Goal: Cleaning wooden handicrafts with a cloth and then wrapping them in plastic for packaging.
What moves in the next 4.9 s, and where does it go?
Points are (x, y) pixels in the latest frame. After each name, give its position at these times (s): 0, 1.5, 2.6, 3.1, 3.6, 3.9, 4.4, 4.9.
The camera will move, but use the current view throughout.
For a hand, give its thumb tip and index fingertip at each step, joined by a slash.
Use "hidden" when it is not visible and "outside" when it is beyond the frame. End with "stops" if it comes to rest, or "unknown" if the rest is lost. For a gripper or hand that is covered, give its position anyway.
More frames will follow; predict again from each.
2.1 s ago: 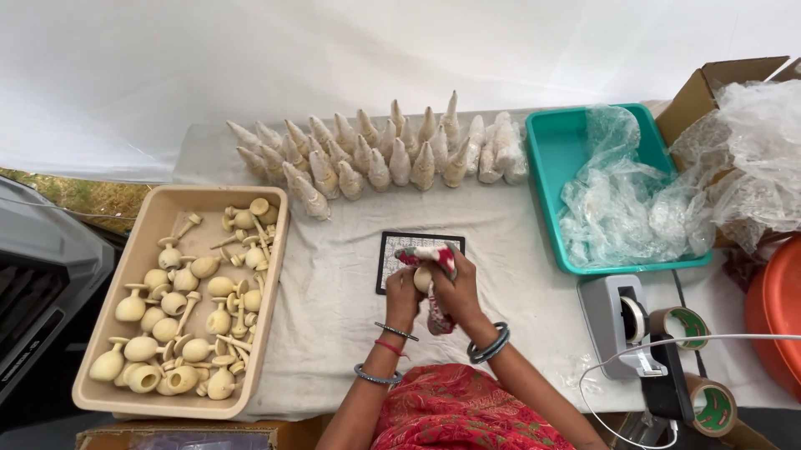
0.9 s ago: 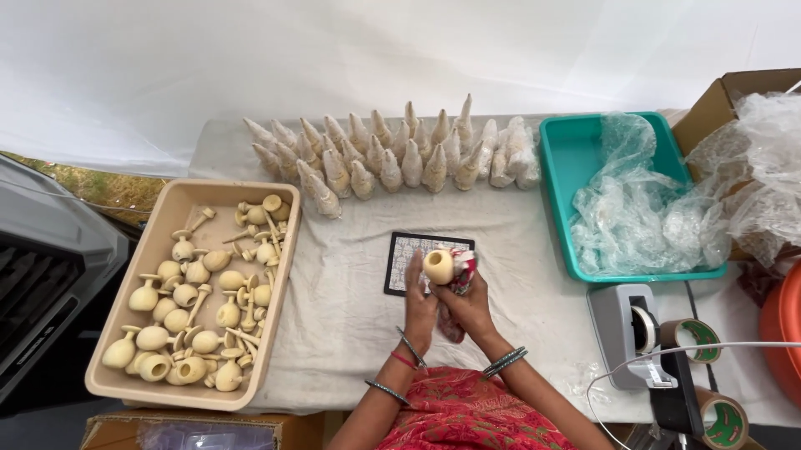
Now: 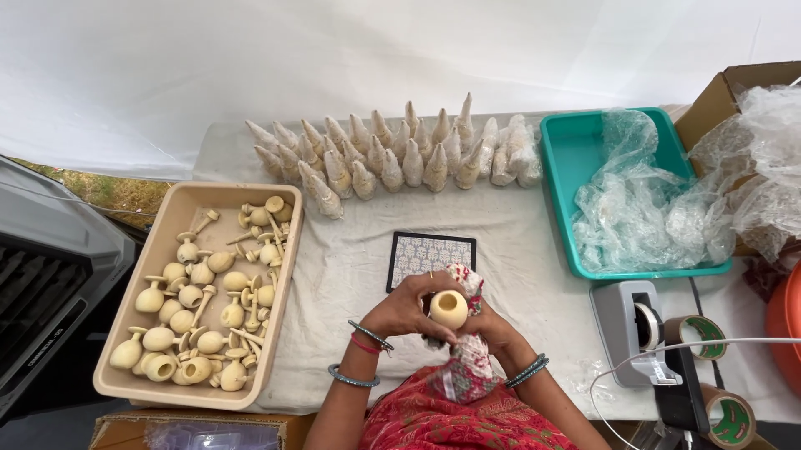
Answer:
red floral cloth: (467, 344) (453, 288) (501, 270) (458, 290) (467, 325) (472, 299) (457, 311) (487, 281)
round wooden goblet-shaped pot: (448, 310) (436, 267) (440, 267) (444, 269) (460, 275) (444, 265) (469, 284) (450, 270)
left hand: (458, 334)/(460, 292) (439, 272)/(440, 265) (453, 277)/(443, 258) (454, 277)/(440, 254) (470, 295)/(463, 257) (456, 278)/(442, 249) (479, 301)/(466, 265) (463, 282)/(443, 255)
right hand: (453, 322)/(447, 278) (450, 277)/(453, 250) (493, 274)/(494, 256) (447, 286)/(458, 262) (458, 290)/(455, 273) (476, 274)/(473, 264) (472, 273)/(465, 273) (509, 264)/(502, 264)

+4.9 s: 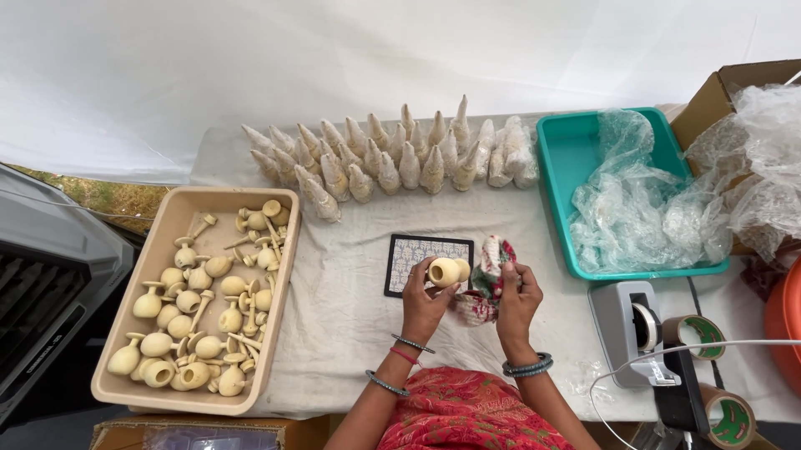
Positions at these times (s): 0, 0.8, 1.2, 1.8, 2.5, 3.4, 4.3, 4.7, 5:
red floral cloth: (484, 283) (458, 253) (507, 286) (466, 260) (443, 272) (441, 250) (459, 260) (458, 254) (452, 255)
round wooden goblet-shaped pot: (447, 271) (441, 254) (490, 271) (441, 252) (438, 262) (424, 224) (439, 235) (434, 234) (428, 234)
left hand: (460, 283)/(440, 256) (445, 265)/(438, 241) (432, 266)/(428, 257) (442, 254)/(447, 250) (409, 232)/(439, 248) (422, 223)/(426, 213) (449, 243)/(439, 231) (439, 237)/(427, 214) (444, 236)/(429, 219)
right hand: (506, 265)/(498, 265) (445, 274)/(458, 246) (496, 281)/(499, 262) (455, 273)/(461, 249) (449, 236)/(437, 225) (431, 250)/(442, 226) (447, 251)/(453, 232) (442, 245)/(449, 229) (441, 247)/(447, 230)

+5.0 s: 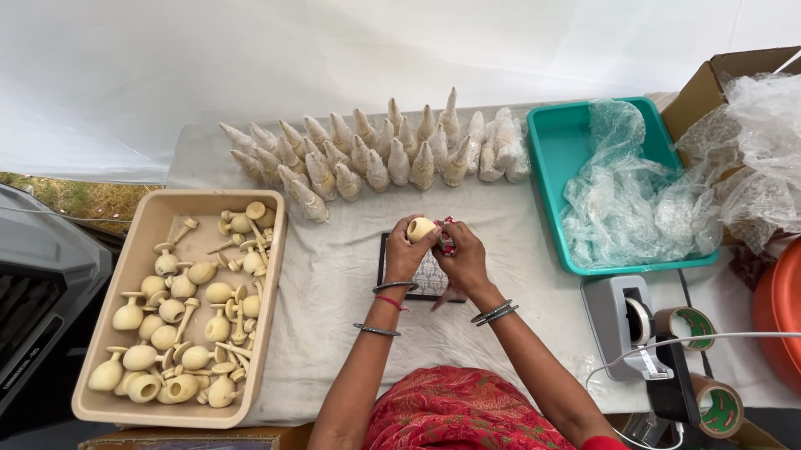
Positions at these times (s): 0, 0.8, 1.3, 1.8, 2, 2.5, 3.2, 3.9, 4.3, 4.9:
red floral cloth: (447, 252) (436, 251) (509, 321) (514, 317) (514, 317) (514, 317) (497, 308) (504, 314) (417, 280) (444, 298)
round wooden goblet-shaped pot: (422, 231) (425, 254) (431, 281) (458, 298) (465, 245) (449, 248) (435, 242) stops
slender wooden spire lid: (184, 320) (184, 320) (184, 320) (184, 320) (184, 320) (184, 320) (196, 314) (208, 309) (400, 240) (415, 249)
left hand: (437, 233)/(422, 215) (445, 266)/(442, 245) (447, 292)/(426, 265) (399, 312)/(385, 294) (351, 340)/(347, 329) (266, 353)/(265, 346) (211, 320)/(200, 318) (214, 305)/(208, 300) (406, 241)/(405, 236) (429, 249)/(426, 249)
right hand: (435, 244)/(440, 226) (440, 269)/(435, 242) (470, 315)/(476, 279) (456, 277)/(454, 283) (453, 256)/(468, 234) (455, 261)/(469, 222) (503, 306)/(525, 282) (535, 297)/(530, 280) (437, 271)/(431, 245) (438, 277)/(438, 261)

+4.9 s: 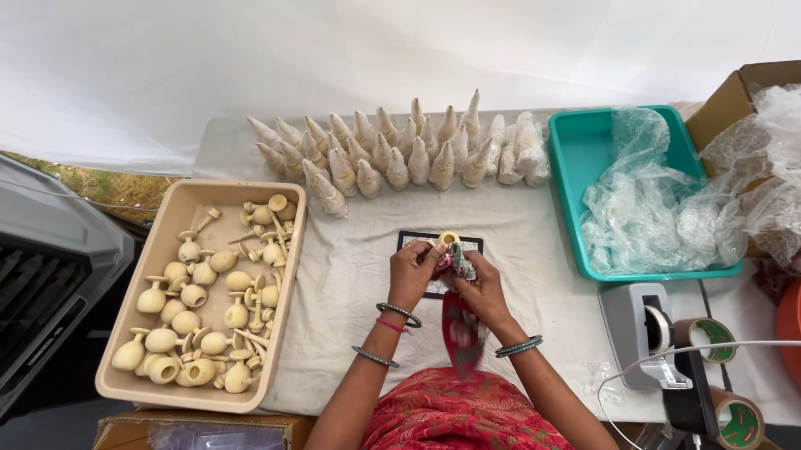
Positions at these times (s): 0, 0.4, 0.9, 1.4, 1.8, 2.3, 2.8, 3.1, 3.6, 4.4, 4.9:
red floral cloth: (459, 297) (468, 301) (488, 250) (486, 254) (522, 251) (545, 268) (543, 277) (531, 272) (499, 322) (497, 311) (479, 307)
slender wooden spire lid: (432, 247) (432, 245) (445, 260) (418, 265) (446, 273) (437, 268) (426, 261) (429, 258) (431, 332) (457, 326) (452, 340)
left hand: (444, 249)/(441, 249) (438, 250)/(446, 251) (432, 250)/(441, 249) (413, 253)/(424, 249) (473, 278)/(465, 267) (487, 271)/(478, 253) (442, 271)/(442, 267) (452, 268)/(453, 259) (439, 344)/(438, 339) (452, 345)/(468, 333) (454, 343)/(465, 335)
right hand: (452, 278)/(452, 261) (471, 262)/(463, 252) (506, 257)/(508, 230) (532, 261)/(536, 241) (565, 235)/(566, 211) (595, 233)/(600, 213) (632, 267)/(634, 243) (656, 267)/(657, 247) (582, 353)/(573, 350) (552, 338)/(569, 337) (511, 314)/(524, 294)

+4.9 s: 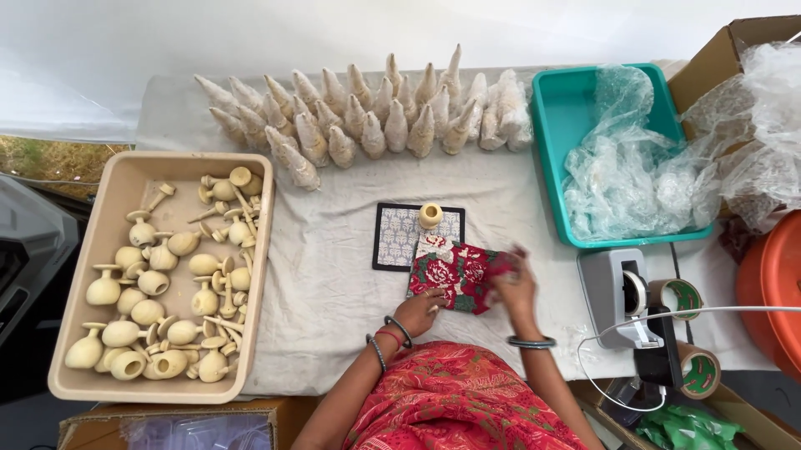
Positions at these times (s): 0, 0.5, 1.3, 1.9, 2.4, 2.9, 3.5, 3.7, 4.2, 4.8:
red floral cloth: (461, 275) (441, 270) (437, 255) (441, 246) (436, 251) (436, 259) (447, 245) (438, 258) (449, 248) (434, 250)
slender wooden spire lid: (433, 309) (364, 306) (392, 266) (420, 226) (417, 212) (413, 224) (412, 223) (405, 225) (392, 227) (411, 246)
left hand: (434, 310)/(445, 302) (355, 269)/(364, 266) (439, 210)/(444, 183) (423, 213)/(416, 233) (424, 222)/(422, 225) (419, 226)/(420, 226) (410, 224)/(418, 216) (419, 228)/(422, 218) (394, 222)/(403, 224) (422, 263)/(420, 249)
right hand: (490, 280)/(502, 259) (460, 274)/(484, 263) (437, 252)/(442, 237) (451, 234)/(450, 231) (451, 232)/(448, 216) (444, 235)/(436, 231) (463, 228)/(458, 214) (443, 239)/(435, 225) (462, 226)/(452, 226) (418, 247)/(421, 230)

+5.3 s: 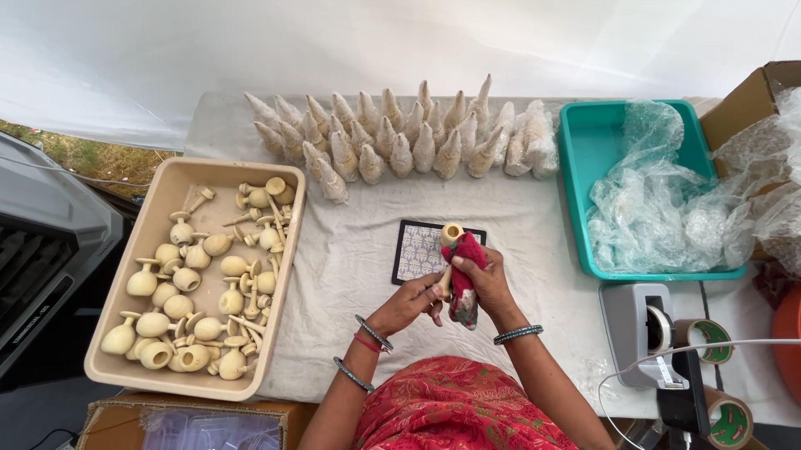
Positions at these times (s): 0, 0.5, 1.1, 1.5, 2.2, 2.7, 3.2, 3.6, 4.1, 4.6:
red floral cloth: (464, 275) (447, 281) (505, 265) (532, 259) stops
round wooden goblet-shaped pot: (452, 234) (452, 234) (452, 234) (452, 234) (449, 236) (453, 237) (448, 231) (446, 234) (446, 241) (437, 240)
slender wooden spire lid: (444, 281) (441, 246) (411, 252) (430, 258) (475, 229) (462, 228) (469, 219) (470, 208) (472, 210) (462, 208)
left hand: (439, 285)/(451, 283) (431, 265)/(438, 240) (416, 263)/(423, 255) (433, 275)/(434, 262) (466, 261)/(436, 223) (474, 256)/(450, 219) (472, 249)/(453, 229) (474, 252)/(457, 227) (470, 258)/(461, 235) (464, 243)/(445, 234)
right hand: (454, 260)/(449, 251) (437, 270)/(439, 255) (498, 243)/(505, 242) (475, 265)/(486, 246) (470, 230)/(472, 222) (457, 231)/(458, 222) (465, 225)/(465, 215) (461, 227)/(454, 211) (461, 226)/(448, 220) (452, 218)/(447, 219)

